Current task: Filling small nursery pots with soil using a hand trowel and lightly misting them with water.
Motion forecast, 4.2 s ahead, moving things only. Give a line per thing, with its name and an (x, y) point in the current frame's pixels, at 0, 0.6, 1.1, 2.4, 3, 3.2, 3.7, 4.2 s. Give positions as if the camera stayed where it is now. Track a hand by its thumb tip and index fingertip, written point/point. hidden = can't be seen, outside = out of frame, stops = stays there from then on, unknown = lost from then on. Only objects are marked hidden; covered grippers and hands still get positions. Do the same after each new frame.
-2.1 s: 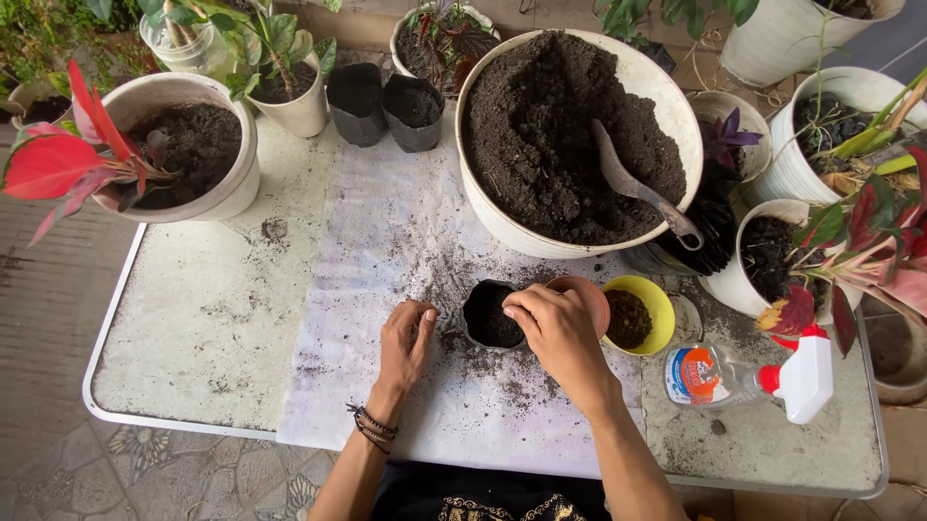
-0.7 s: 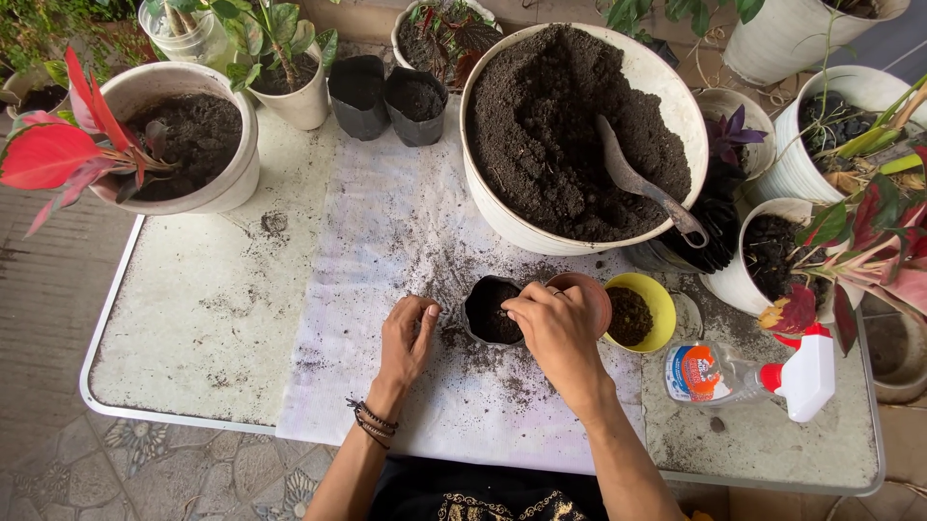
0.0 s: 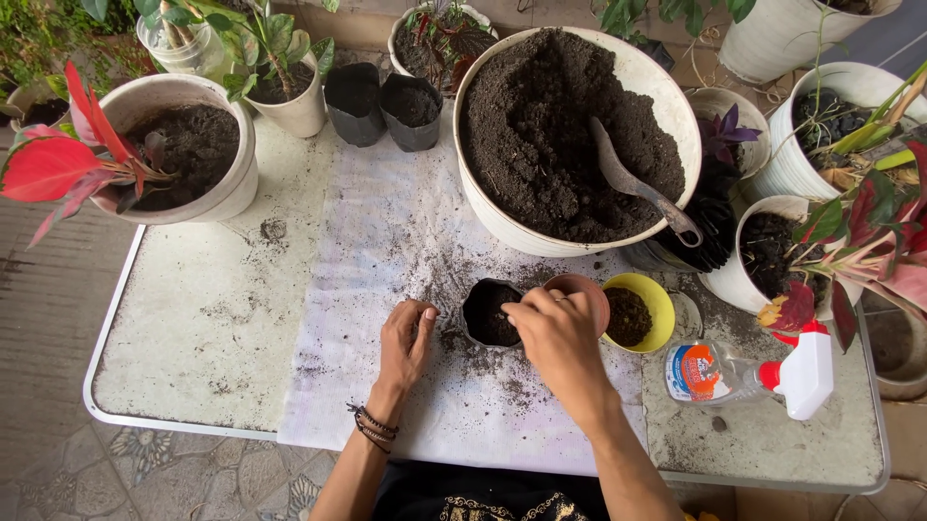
spray bottle with red and white trigger: (746, 375) (746, 375) (727, 387) (590, 390) (605, 388) stops
left hand: (429, 307)/(440, 315) (429, 323)/(438, 311) (442, 334)/(445, 308) (474, 347)/(464, 297) stops
right hand: (515, 320)/(505, 315) (733, 388)/(840, 422) (718, 354)/(744, 353) (523, 383)/(538, 365) (544, 389)/(561, 371) (548, 389)/(570, 374) (550, 368)/(566, 348) (547, 376)/(566, 357)

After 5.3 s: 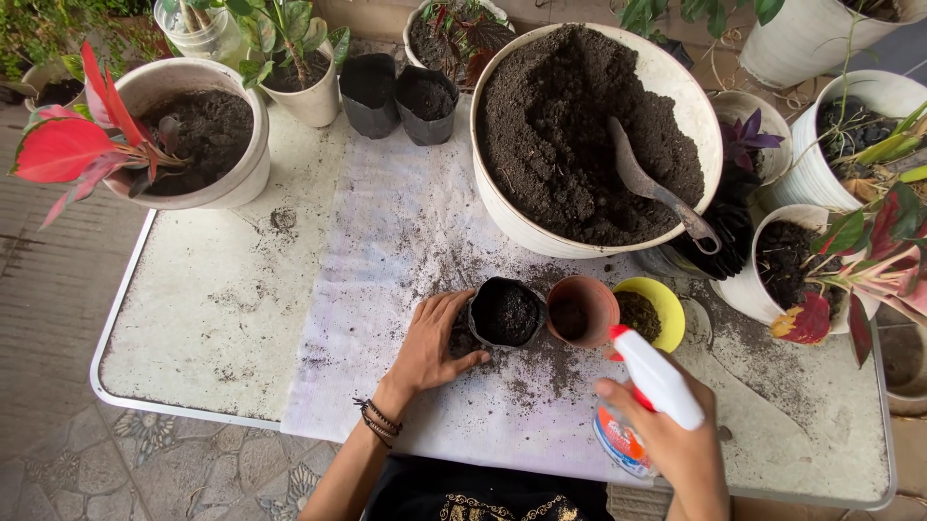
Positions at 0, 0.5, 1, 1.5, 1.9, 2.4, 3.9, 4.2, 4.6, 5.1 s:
black plastic nursery bag: (505, 313) (508, 314) (502, 312) (408, 237) (340, 163) (314, 137) stops
spray bottle with red and white trigger: (647, 410) (678, 402) (672, 399) (673, 399) (676, 400) (677, 398) (700, 399) (708, 404) stops
left hand: (490, 357)/(472, 290) (506, 362)/(491, 277) (501, 353)/(490, 275) (422, 265)/(394, 215) (375, 190)/(312, 157) (352, 160)/(284, 135) (412, 258)/(361, 214) (456, 311)/(444, 275) (464, 321)/(465, 302) (459, 313)/(458, 299)
right hand: (600, 390)/(618, 369) (667, 382)/(697, 350) (657, 384)/(681, 354) (660, 381)/(675, 359) (663, 380)/(685, 356) (664, 382)/(691, 353) (673, 409)/(714, 365) (757, 488)/(825, 388) (784, 220)/(783, 196) (762, 191)/(764, 177)

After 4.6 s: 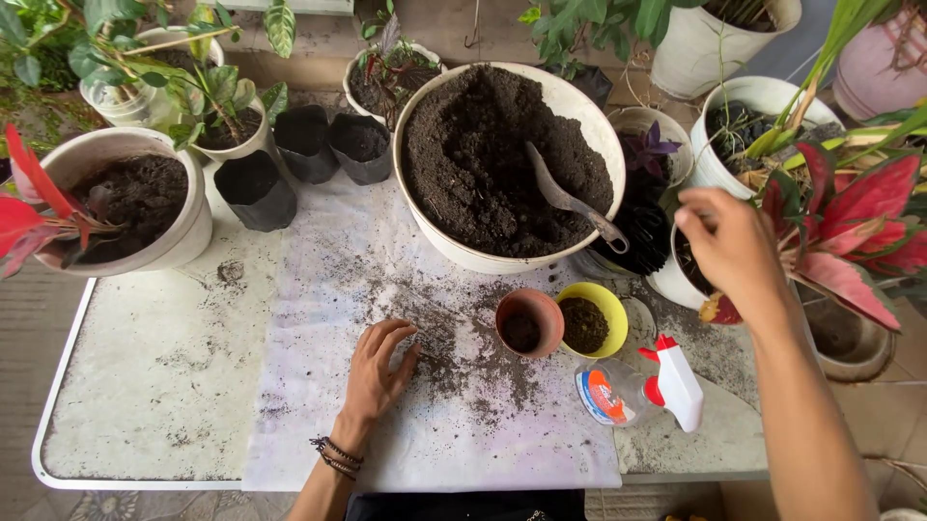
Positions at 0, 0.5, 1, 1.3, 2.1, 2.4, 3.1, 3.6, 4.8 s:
black plastic nursery bag: hidden (658, 187) (691, 319) (540, 335) (532, 315) (501, 327) (498, 334) (495, 334) (454, 313)
small terracotta-colored pot: (529, 323) (529, 323) (529, 323) (529, 323) (511, 327) (500, 329) (493, 335) (488, 337) (440, 310)
left hand: (418, 349)/(416, 331) (412, 343)/(410, 329) (436, 356)/(440, 346) (514, 379)/(480, 288) (527, 366)/(506, 291) (502, 368)/(496, 296) (498, 368)/(500, 302) (493, 373)/(495, 305) (449, 343)/(437, 277)
right hand: (681, 217)/(678, 196) (668, 193)/(669, 181) (734, 324)/(734, 319) (561, 346)/(559, 344) (551, 337)/(539, 329) (518, 356)/(492, 353) (495, 348)/(503, 346) (490, 347)/(500, 350) (490, 335)/(469, 317)

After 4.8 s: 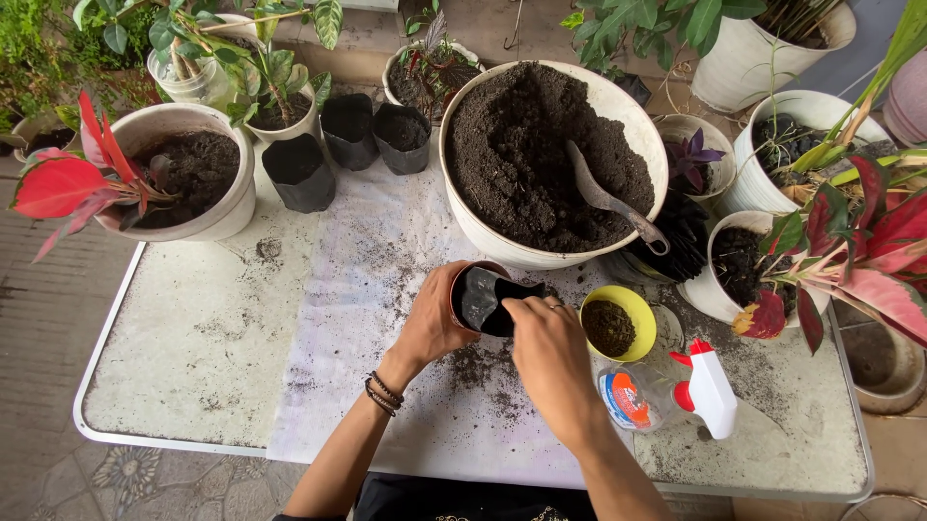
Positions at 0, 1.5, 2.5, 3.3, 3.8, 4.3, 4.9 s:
black plastic nursery bag: (491, 301) (472, 290) (495, 315) (478, 327) (467, 323) (449, 276) (438, 271)
small terracotta-colored pot: (475, 298) (453, 291) (475, 314) (474, 331) (464, 329) (435, 297) (422, 293)
left hand: (481, 332)/(475, 266) (464, 320)/(450, 257) (484, 359)/(475, 285) (483, 369)/(488, 293) (464, 363)/(473, 288) (451, 324)/(434, 249) (437, 313)/(419, 246)
right hand: (525, 325)/(505, 306) (487, 321)/(484, 297) (541, 338)/(524, 316) (495, 343)/(488, 340) (491, 339)/(480, 331) (617, 223)/(638, 214) (666, 188)/(663, 198)

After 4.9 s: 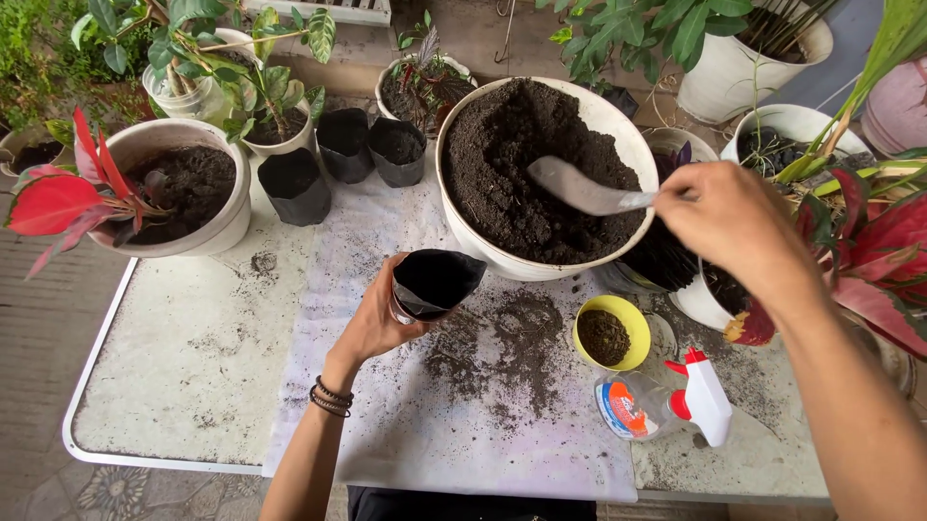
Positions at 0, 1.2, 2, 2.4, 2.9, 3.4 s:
black plastic nursery bag: (435, 284) (456, 289) (456, 293) (456, 291) (459, 296) (456, 304)
hand trowel: (608, 198) (584, 229) (612, 215) (597, 235) (535, 283) (507, 300)
left hand: (434, 325)/(416, 259) (442, 341)/(436, 264) (431, 344)/(437, 271) (424, 345)/(437, 267) (427, 351)/(442, 284) (428, 353)/(440, 271)
right hand: (656, 201)/(653, 211) (595, 213)/(605, 235) (631, 201)/(646, 216) (610, 218)/(621, 228) (540, 262)/(573, 275) (510, 285)/(563, 299)

